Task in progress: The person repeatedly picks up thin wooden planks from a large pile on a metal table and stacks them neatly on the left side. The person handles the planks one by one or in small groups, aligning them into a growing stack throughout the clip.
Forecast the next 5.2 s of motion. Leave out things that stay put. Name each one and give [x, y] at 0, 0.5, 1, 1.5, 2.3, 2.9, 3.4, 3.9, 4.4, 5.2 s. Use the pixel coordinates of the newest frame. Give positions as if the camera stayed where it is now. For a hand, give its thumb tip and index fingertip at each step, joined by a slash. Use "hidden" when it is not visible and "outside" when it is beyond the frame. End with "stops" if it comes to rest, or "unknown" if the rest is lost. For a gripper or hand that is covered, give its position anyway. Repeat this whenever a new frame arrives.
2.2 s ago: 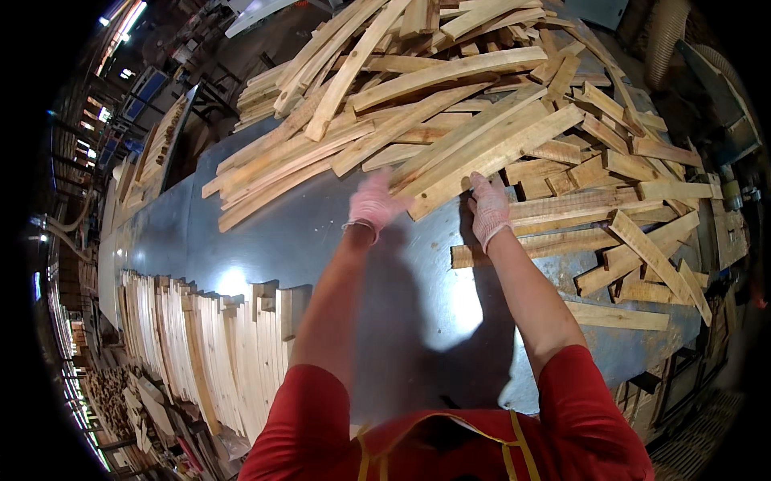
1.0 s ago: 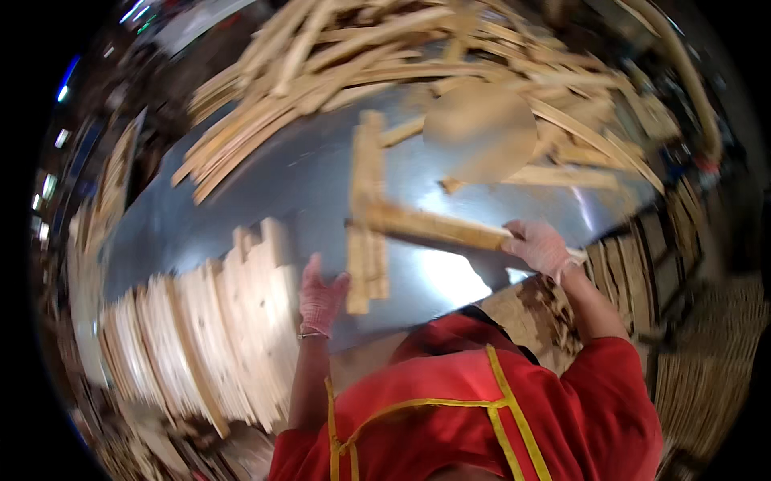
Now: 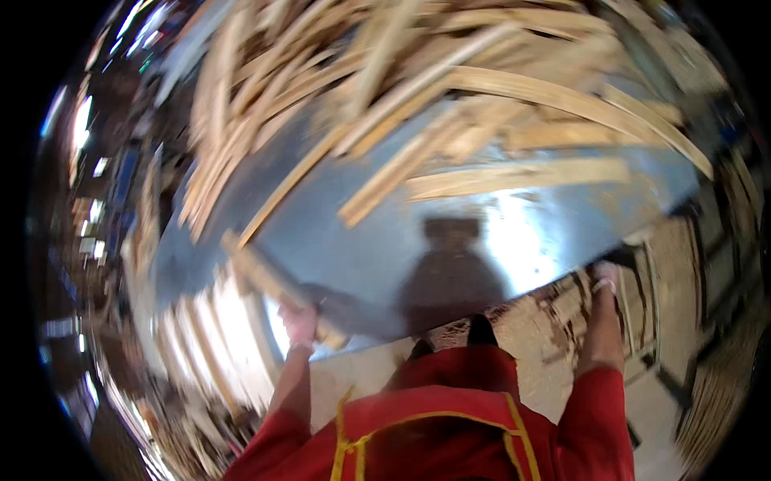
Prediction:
pair of thin wooden planks: [279, 289] [288, 334] [266, 361] [264, 335] [258, 334] [271, 349] hidden hidden hidden hidden
single pale wooden plank: [293, 180] [293, 180] [293, 180] [293, 180] [293, 180] [256, 230] [287, 257] stops
batch of aligned pale planks: [241, 343] [241, 343] [241, 343] [241, 343] [241, 343] [241, 343] [282, 344] [282, 329] [160, 289] [276, 350]
left hand: [311, 308]/[280, 300] [316, 353]/[316, 338] [289, 391]/[285, 365] [299, 383]/[289, 372] [286, 359]/[268, 351] [285, 380]/[270, 378] [312, 409]/[316, 405] [275, 338]/[274, 339] [181, 334]/[159, 329] [269, 396]/[260, 390]
right hand: [592, 268]/[593, 268] [509, 289]/[498, 290] [305, 365]/[315, 362] [320, 345]/[322, 331] [287, 198]/[274, 166] [278, 262]/[268, 234] [283, 317]/[300, 308] [280, 316]/[284, 295] [174, 298]/[171, 258] [293, 356]/[302, 329]

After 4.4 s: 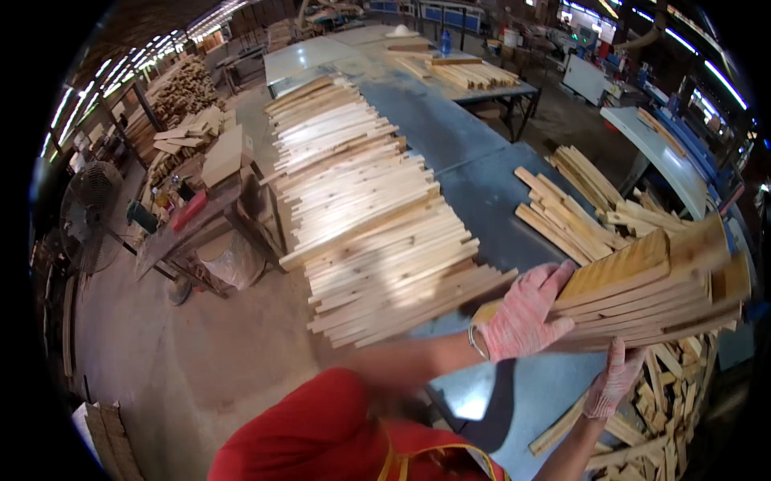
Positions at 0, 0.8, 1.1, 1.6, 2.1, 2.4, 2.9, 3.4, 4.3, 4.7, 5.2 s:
batch of aligned pale planks: [620, 301] [454, 358] [414, 310] [408, 295] [400, 231] [395, 211] [430, 209] [491, 160] [480, 134] stops
bunch of long wooden planks: hidden hidden hidden hidden hidden [564, 212] [564, 212] [564, 212] [551, 248] [542, 330] [491, 265]
left hand: [568, 323]/[566, 261] [370, 334]/[375, 317] [307, 284]/[305, 285] [319, 275]/[321, 275] [309, 225]/[307, 224] [310, 197]/[315, 204] [371, 204]/[361, 204] [445, 150]/[439, 145] [446, 208]/[463, 198] [466, 302]/[475, 291] [422, 294]/[423, 286]
right hand: [617, 338]/[635, 318] [457, 389]/[477, 383] [429, 371]/[447, 368] [448, 364]/[446, 372] [416, 269]/[414, 281] [425, 224]/[435, 229] [455, 247]/[477, 252] [518, 168]/[525, 172] [495, 257]/[507, 267] [566, 354]/[583, 376] [470, 298]/[504, 308]

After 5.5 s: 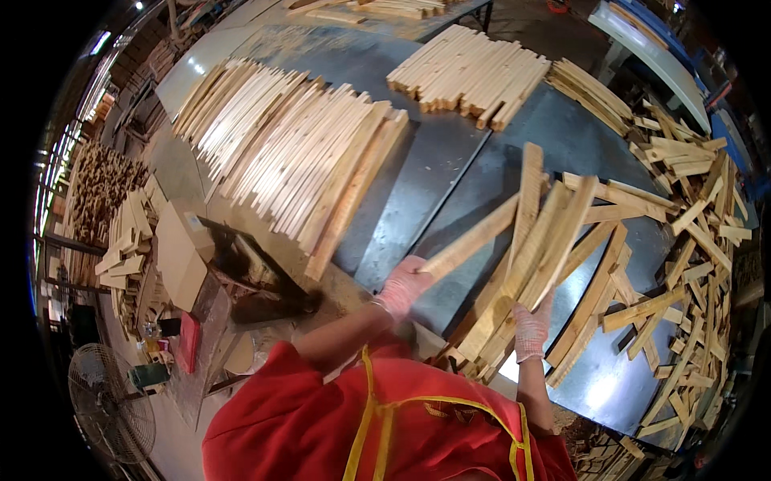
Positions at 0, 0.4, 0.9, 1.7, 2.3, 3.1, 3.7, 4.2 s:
bunch of long wooden planks: [524, 265] [417, 228] [490, 251] [393, 228] [394, 229] [358, 206] [369, 174] [369, 174]
small bunch of wooden planks: hidden [500, 290] [500, 290] [500, 290] [500, 290] [500, 290] [497, 280] [455, 262]
left hand: [432, 276]/[429, 269] [347, 274]/[344, 268] [335, 254]/[327, 235] [380, 259]/[372, 238] [339, 274]/[331, 267] [320, 281]/[303, 264] [461, 325]/[452, 288] [428, 280]/[429, 265]
right hand: [518, 304]/[549, 284] [424, 256]/[453, 227] [481, 265]/[509, 242] [389, 241]/[419, 217] [399, 236]/[434, 219] [342, 229]/[366, 207] [477, 308]/[499, 299] [443, 270]/[445, 264]

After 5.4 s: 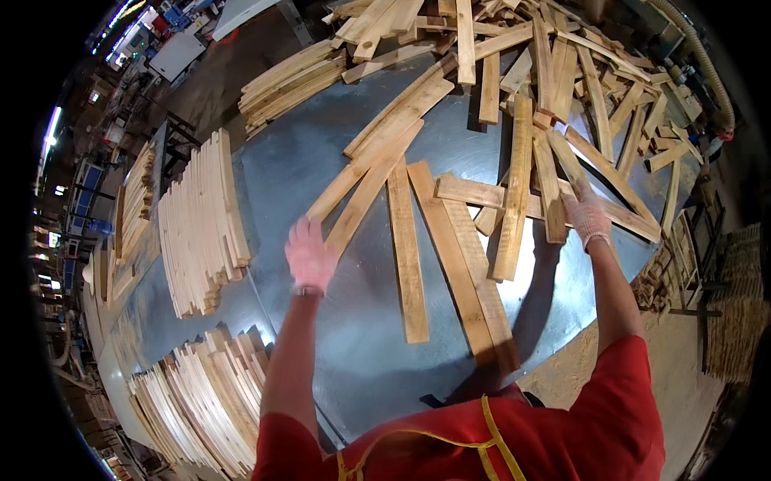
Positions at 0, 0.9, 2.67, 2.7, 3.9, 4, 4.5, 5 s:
pair of narrow wooden planks: [361, 186] [352, 261] [415, 270] [419, 271] [309, 391] [321, 403] stops
short tan wooden plank: [571, 168] [415, 261] hidden hidden hidden hidden hidden hidden
rough golden wooden plank: [518, 186] [518, 186] [493, 218] [493, 216] [488, 269] [486, 263] hidden hidden
pair of long tan planks: [464, 265] [464, 265] [464, 265] [464, 265] [464, 265] [464, 265] [447, 302] [355, 383]
left hand: [333, 245]/[317, 219] [378, 334]/[362, 306] [435, 350]/[426, 317] [441, 353]/[432, 319] [368, 429]/[339, 417] [400, 410]/[375, 393] [456, 343]/[439, 336] [382, 437]/[366, 434]
right hand: [566, 195]/[578, 181] [434, 285]/[450, 242] [507, 199]/[522, 173] [494, 186]/[517, 159] [529, 287]/[539, 257] [532, 291]/[539, 257] [464, 312]/[459, 300] [373, 389]/[374, 367]

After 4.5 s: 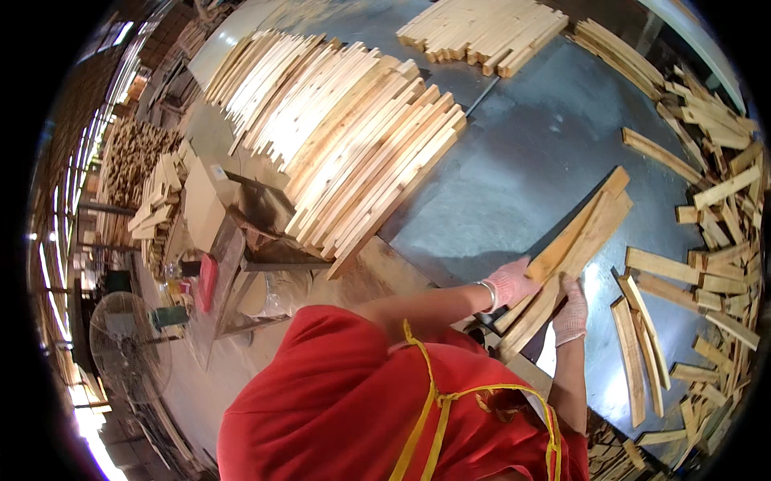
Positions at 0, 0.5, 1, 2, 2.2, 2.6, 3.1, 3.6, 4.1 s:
pair of long tan planks: [566, 259] [461, 210] [422, 203] [411, 186] [411, 186] [411, 186] [411, 186] [411, 186] hidden
bunch of thin pale planks: [640, 346] [640, 346] [640, 346] [640, 346] [625, 349] [609, 333] [575, 305] [534, 231] [480, 192]
left hand: [536, 283]/[527, 268] [401, 261]/[395, 244] [336, 248]/[339, 255] [366, 221]/[366, 190] [478, 300]/[492, 270] [499, 342]/[517, 317] [482, 333]/[494, 311] [467, 293]/[469, 260] [384, 232]/[376, 202]
right hand: [565, 276]/[564, 270] [455, 229]/[471, 223] [427, 231]/[437, 220] [609, 312]/[631, 295] [631, 363]/[635, 351] [603, 374]/[624, 348] [574, 337]/[600, 318] [522, 232]/[544, 207] [461, 195]/[473, 189]

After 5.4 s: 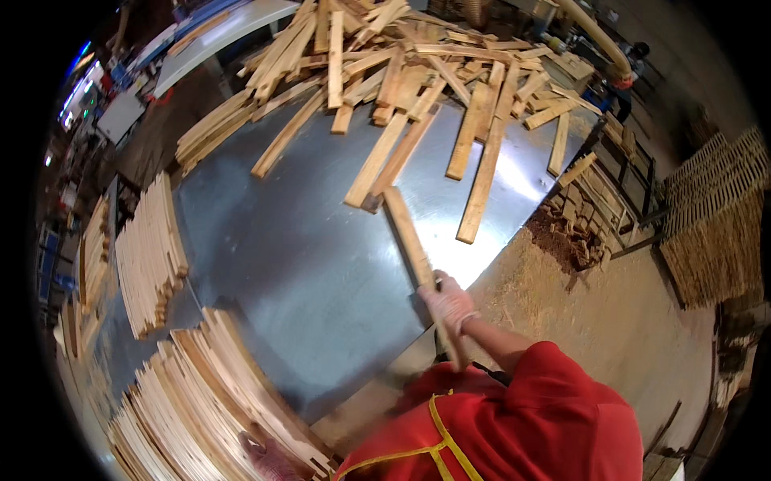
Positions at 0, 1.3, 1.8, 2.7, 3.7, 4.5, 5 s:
pale wooden plank: hidden [609, 216] [581, 176] [570, 170] hidden hidden hidden
pair of long pale planks: hidden [448, 165] [445, 161] [466, 192] [270, 384] stops
light flat wooden plank: hidden hidden hidden [473, 67] [473, 67] [437, 86] [438, 78]
left hand: [257, 434]/[244, 429] [452, 202]/[432, 182] [454, 226]/[431, 187] [467, 245]/[464, 243] [325, 349]/[301, 341] [345, 317]/[319, 316] [346, 317]/[322, 318]
right hand: [423, 288]/[432, 280] [590, 229]/[591, 230] [573, 181]/[569, 185] [593, 191]/[591, 191] [386, 128]/[390, 132] [379, 77]/[375, 74] [336, 74]/[330, 73]

